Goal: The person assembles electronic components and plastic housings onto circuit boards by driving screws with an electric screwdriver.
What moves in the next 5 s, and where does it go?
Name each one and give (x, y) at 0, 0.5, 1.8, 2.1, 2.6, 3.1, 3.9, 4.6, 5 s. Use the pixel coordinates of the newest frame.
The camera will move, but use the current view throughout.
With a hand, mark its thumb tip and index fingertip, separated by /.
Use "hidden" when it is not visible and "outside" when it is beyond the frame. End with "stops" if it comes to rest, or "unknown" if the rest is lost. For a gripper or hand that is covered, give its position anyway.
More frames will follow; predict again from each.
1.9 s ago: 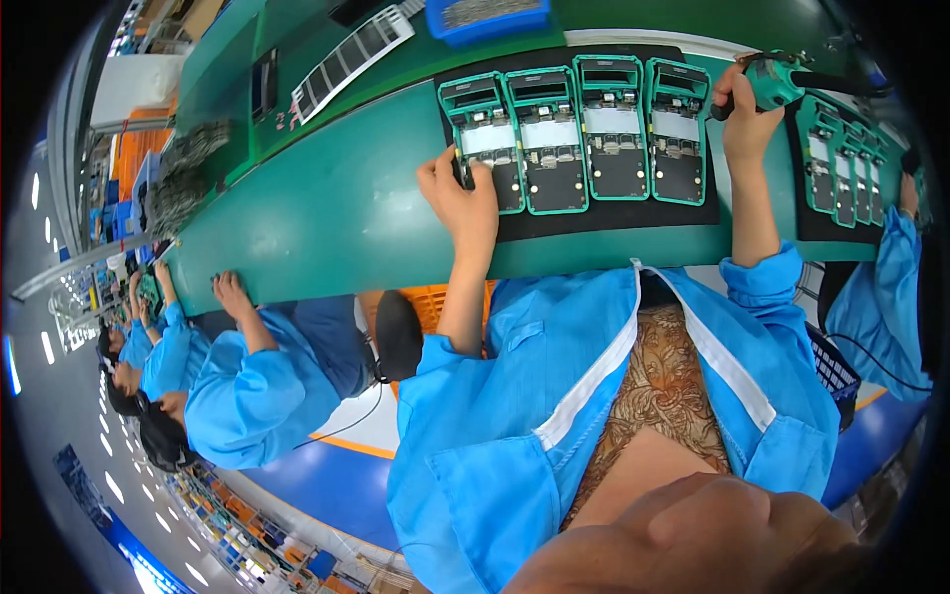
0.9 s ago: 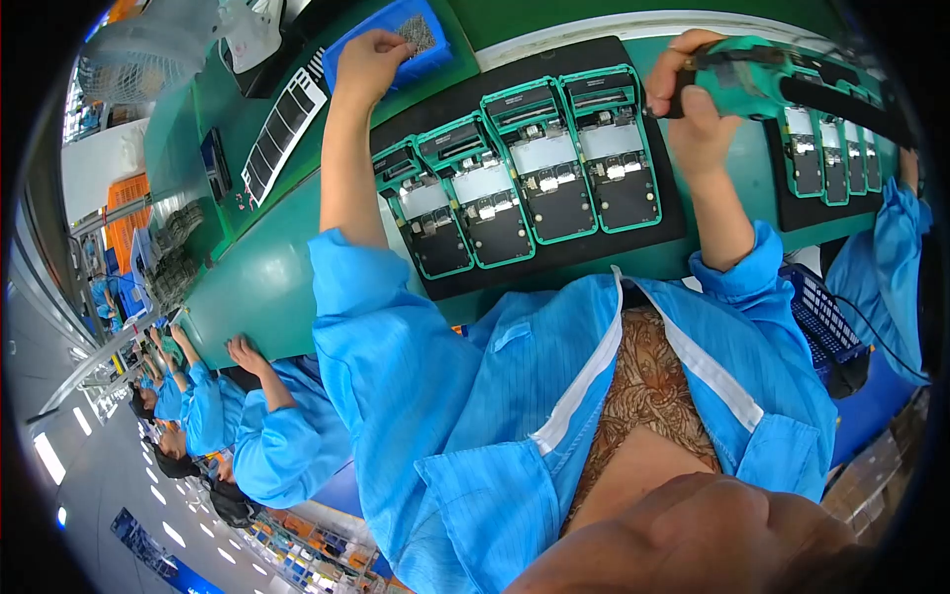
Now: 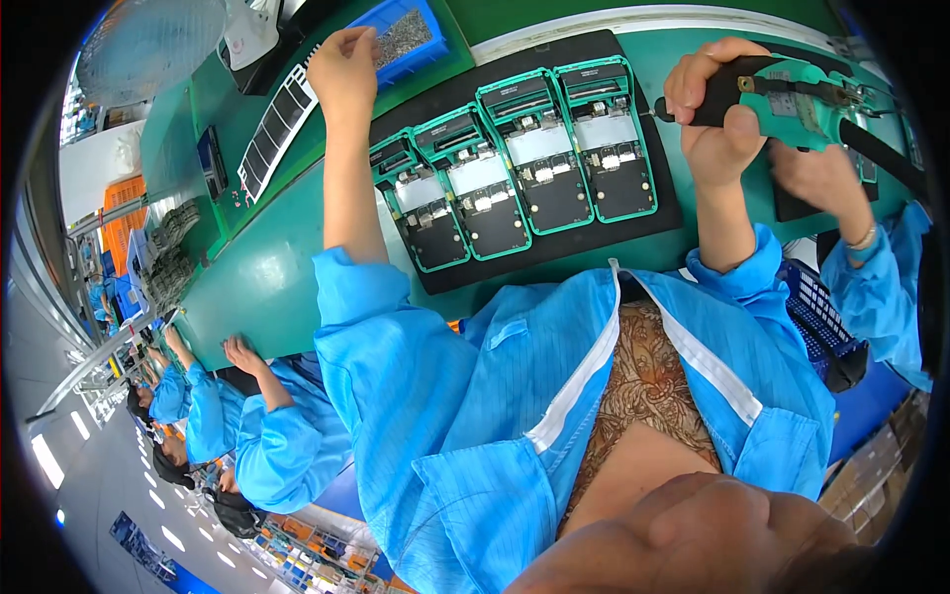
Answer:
green and black electric screwdriver: (772, 98) (798, 165) (752, 108) (733, 98) (723, 97) (730, 155) (667, 115) (636, 103) (627, 101)
left hand: (369, 33)/(368, 31) (602, 147)/(601, 140) (397, 37)/(387, 38) (391, 36)/(382, 42) (373, 37)/(368, 29) (579, 163)/(571, 155) (403, 60)/(393, 63) (397, 36)/(390, 41) (373, 37)/(371, 36)
right hand: (748, 120)/(711, 45) (820, 282)/(756, 94) (710, 132)/(687, 57) (693, 123)/(673, 58) (679, 125)/(660, 59) (752, 277)/(667, 98) (637, 164)/(595, 66) (582, 143)/(583, 68) (573, 148)/(566, 79)

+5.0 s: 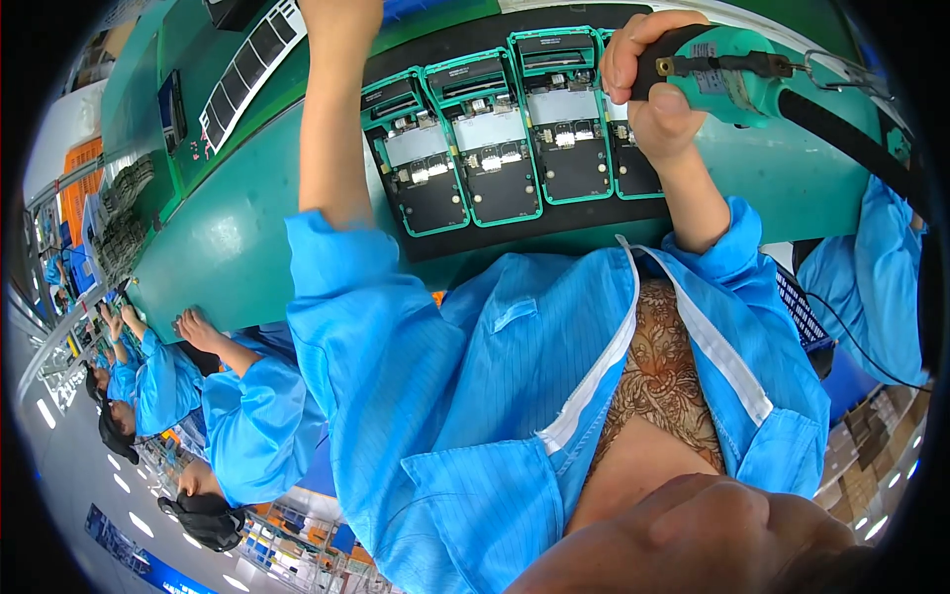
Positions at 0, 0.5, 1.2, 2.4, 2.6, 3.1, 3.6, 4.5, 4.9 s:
green and black electric screwdriver: (715, 74) (779, 132) (673, 92) (565, 69) (569, 55) (524, 89) (487, 103) (501, 77) (488, 56)
left hand: outside (559, 120)/(554, 110) (440, 49)/(427, 33) outside outside (464, 137)/(453, 126) (468, 142)/(455, 137) (364, 117)/(353, 103) (384, 102)/(370, 94)
right hand: (660, 105)/(635, 33) (794, 270)/(707, 53) (683, 217)/(575, 17) (517, 120)/(496, 43) (527, 103)/(504, 35) (653, 245)/(421, 39) (577, 231)/(416, 58) (457, 135)/(446, 36) (450, 119)/(427, 41)

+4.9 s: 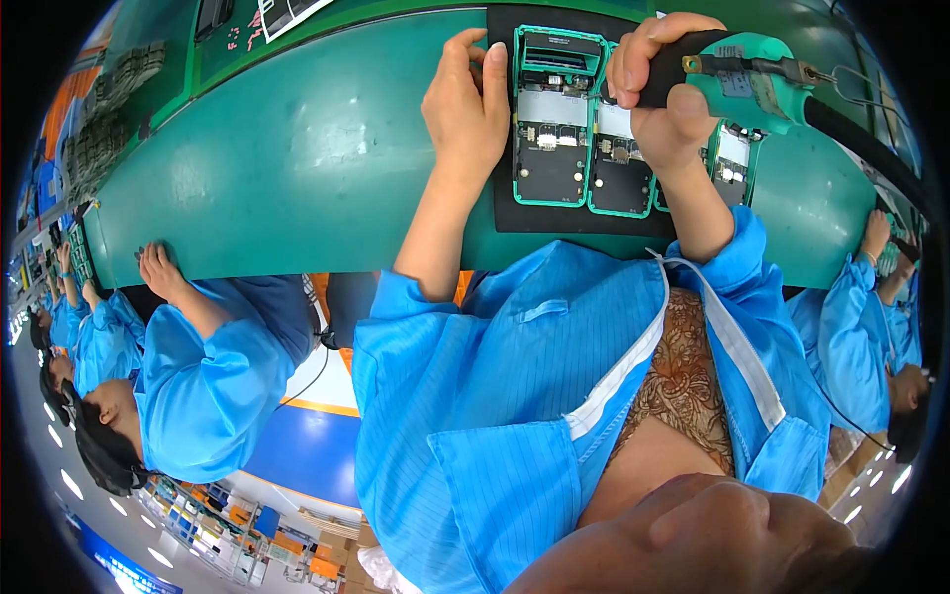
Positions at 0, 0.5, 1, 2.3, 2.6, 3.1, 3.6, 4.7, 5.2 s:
green and black electric screwdriver: (733, 77) (710, 56) (845, 133) hidden outside hidden hidden (125, 65) (109, 88)
black tray of four green housings: (652, 135) (688, 133) (791, 196) (903, 254) stops
left hand: (502, 52)/(482, 40) (512, 54)/(483, 41) (544, 122)/(515, 79) (323, 140)/(327, 117) (249, 160)/(240, 142) (250, 22)/(250, 6) outside (270, 109)/(268, 101) (264, 117)/(263, 108)
right hand: (694, 105)/(656, 25) (636, 67)/(635, 21) (839, 164)/(829, 78) unknown

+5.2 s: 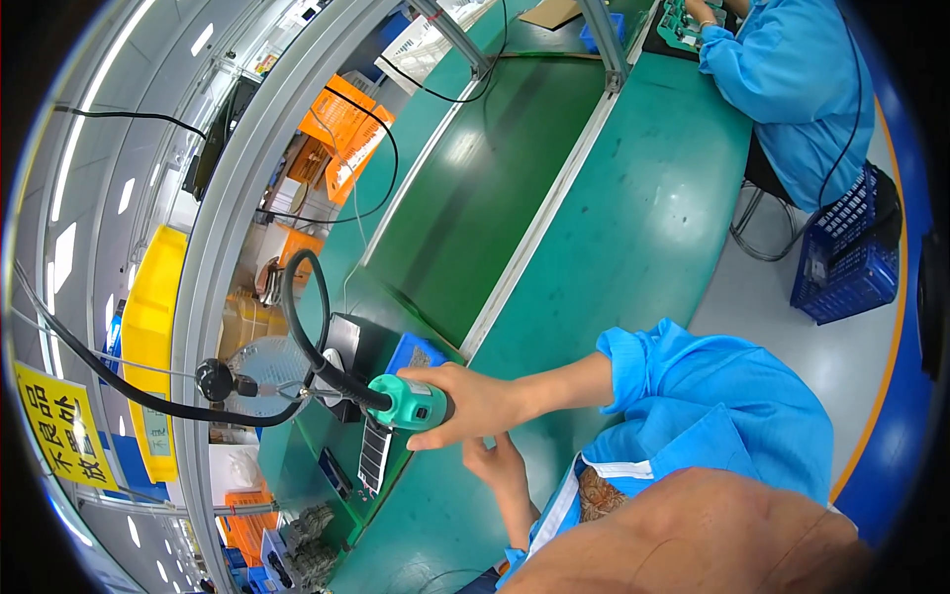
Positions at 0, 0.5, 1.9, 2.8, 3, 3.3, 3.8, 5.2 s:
green and black electric screwdriver: (410, 402) (406, 420) (404, 382) (405, 379) (404, 382) stops
left hand: (493, 418)/(489, 414) (498, 421)/(490, 416) (531, 404)/(528, 414) stops
right hand: (415, 449)/(397, 410) (419, 462)/(395, 424) (405, 425)/(398, 383) (406, 423)/(393, 378) (411, 426)/(388, 380) (407, 429)/(396, 382) (412, 436)/(388, 386) (408, 431)/(399, 387)

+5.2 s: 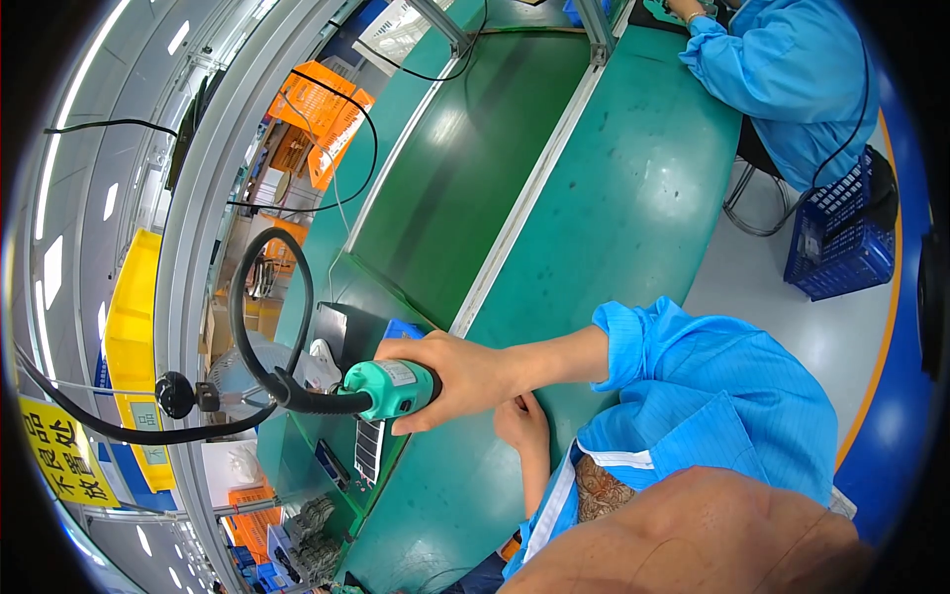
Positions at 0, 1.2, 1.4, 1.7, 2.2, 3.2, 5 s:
green and black electric screwdriver: (390, 389) (396, 390) (399, 367) (421, 302) (433, 301) (439, 324) (414, 335)
right hand: (398, 433)/(387, 386) (403, 436)/(390, 390) (406, 416)/(382, 360) (402, 353)/(388, 320) (417, 333)/(409, 325) (434, 318)/(406, 307) (412, 357)/(395, 333)

